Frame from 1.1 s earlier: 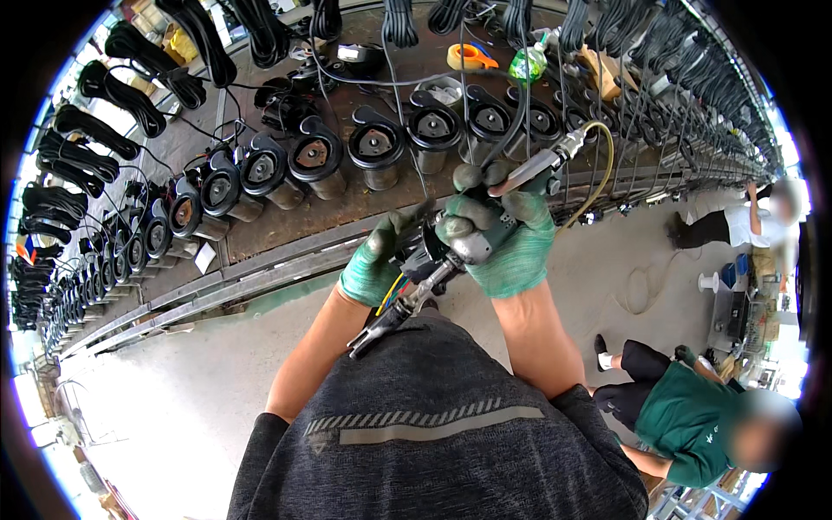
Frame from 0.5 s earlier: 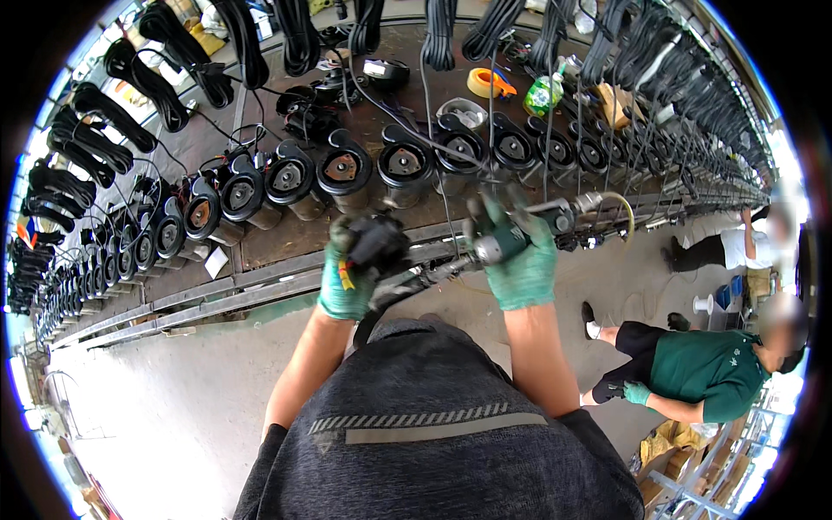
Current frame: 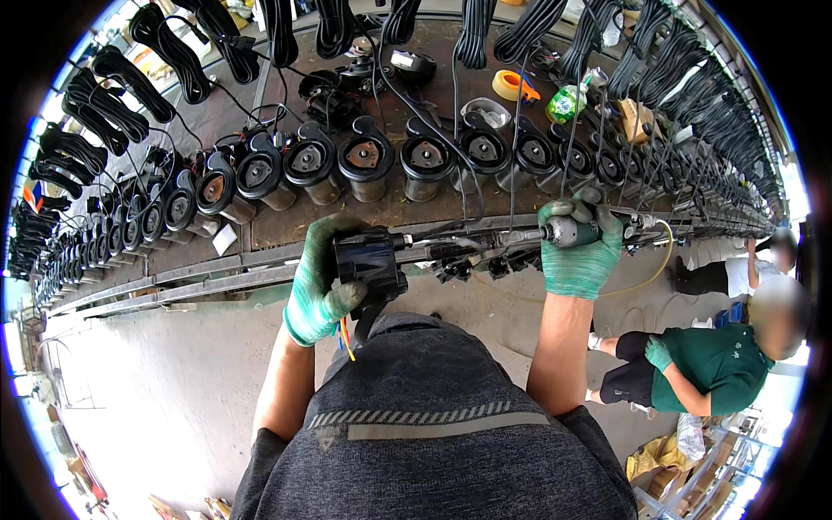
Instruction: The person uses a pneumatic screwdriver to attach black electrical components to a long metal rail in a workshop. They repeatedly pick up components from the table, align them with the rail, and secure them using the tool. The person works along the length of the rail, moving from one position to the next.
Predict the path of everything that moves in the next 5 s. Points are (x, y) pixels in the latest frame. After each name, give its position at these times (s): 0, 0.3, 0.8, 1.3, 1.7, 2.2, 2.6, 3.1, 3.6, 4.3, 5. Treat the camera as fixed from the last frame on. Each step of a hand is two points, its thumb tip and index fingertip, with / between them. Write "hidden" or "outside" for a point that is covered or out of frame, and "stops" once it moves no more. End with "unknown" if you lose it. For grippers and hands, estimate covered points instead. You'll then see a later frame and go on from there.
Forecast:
pneumatic screwdriver with long socket: (569, 233) (564, 234) (565, 234) (567, 231) (575, 224) (585, 227) (623, 248) (645, 328) (645, 312) (586, 276) (619, 265)
black pump cap with yellow, blue and red wires: (369, 263) (383, 274) (395, 283) (396, 282) (399, 284) (365, 243) (319, 124) hidden hidden hidden hidden
black pump cap with red wire loop: (454, 269) (454, 269) (454, 269) (454, 269) (454, 269) (454, 269) (454, 269) (454, 269) (469, 258) (532, 172) (433, 241)
left hand: (368, 294)/(355, 221) (384, 320)/(365, 234) (402, 328)/(406, 258) (406, 327)/(402, 261) (408, 324)/(404, 266) (318, 243)/(359, 207) (275, 125)/(298, 113) (421, 144)/(421, 135) (475, 241)/(473, 247) (551, 142)/(555, 154) (450, 264)/(415, 222)
right hand: (605, 212)/(599, 198) (595, 211)/(589, 201) (593, 200)/(582, 200) (596, 195)/(586, 202) (607, 184)/(594, 186) (636, 212)/(623, 196) (658, 244)/(648, 230) (679, 332)/(673, 322) (674, 299)/(671, 290) (575, 296)/(562, 270) (638, 239)/(629, 214)

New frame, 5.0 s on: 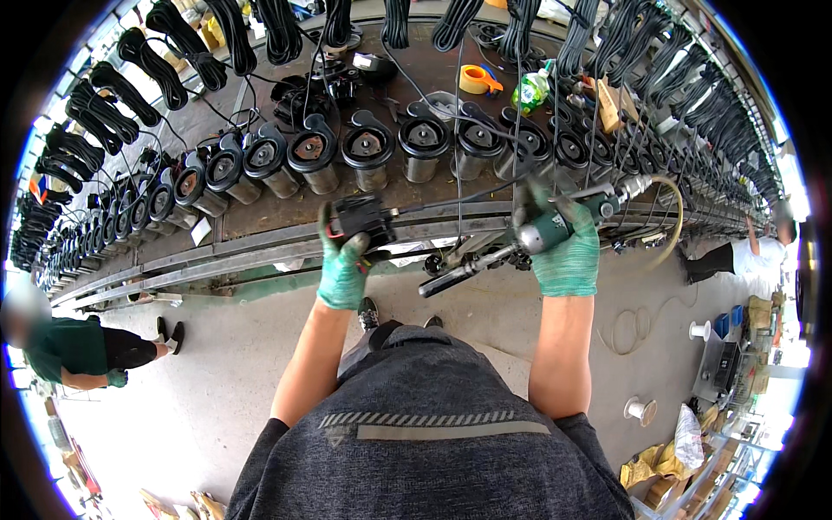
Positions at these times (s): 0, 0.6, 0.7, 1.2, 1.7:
pneumatic screwdriver with long socket: (546, 231) (563, 222) (561, 222) (546, 225) (548, 233)
black pump cap with red wire loop: (363, 222) (369, 256) (371, 259) (369, 277) (376, 274)
left hand: (361, 239)/(339, 203) (384, 296)/(335, 220) (389, 305)/(336, 217) (391, 329)/(352, 234) (398, 328)/(357, 237)
right hand: (564, 199)/(557, 175) (595, 193)/(587, 181) (592, 192)/(585, 182) (568, 187)/(559, 187) (571, 196)/(561, 203)

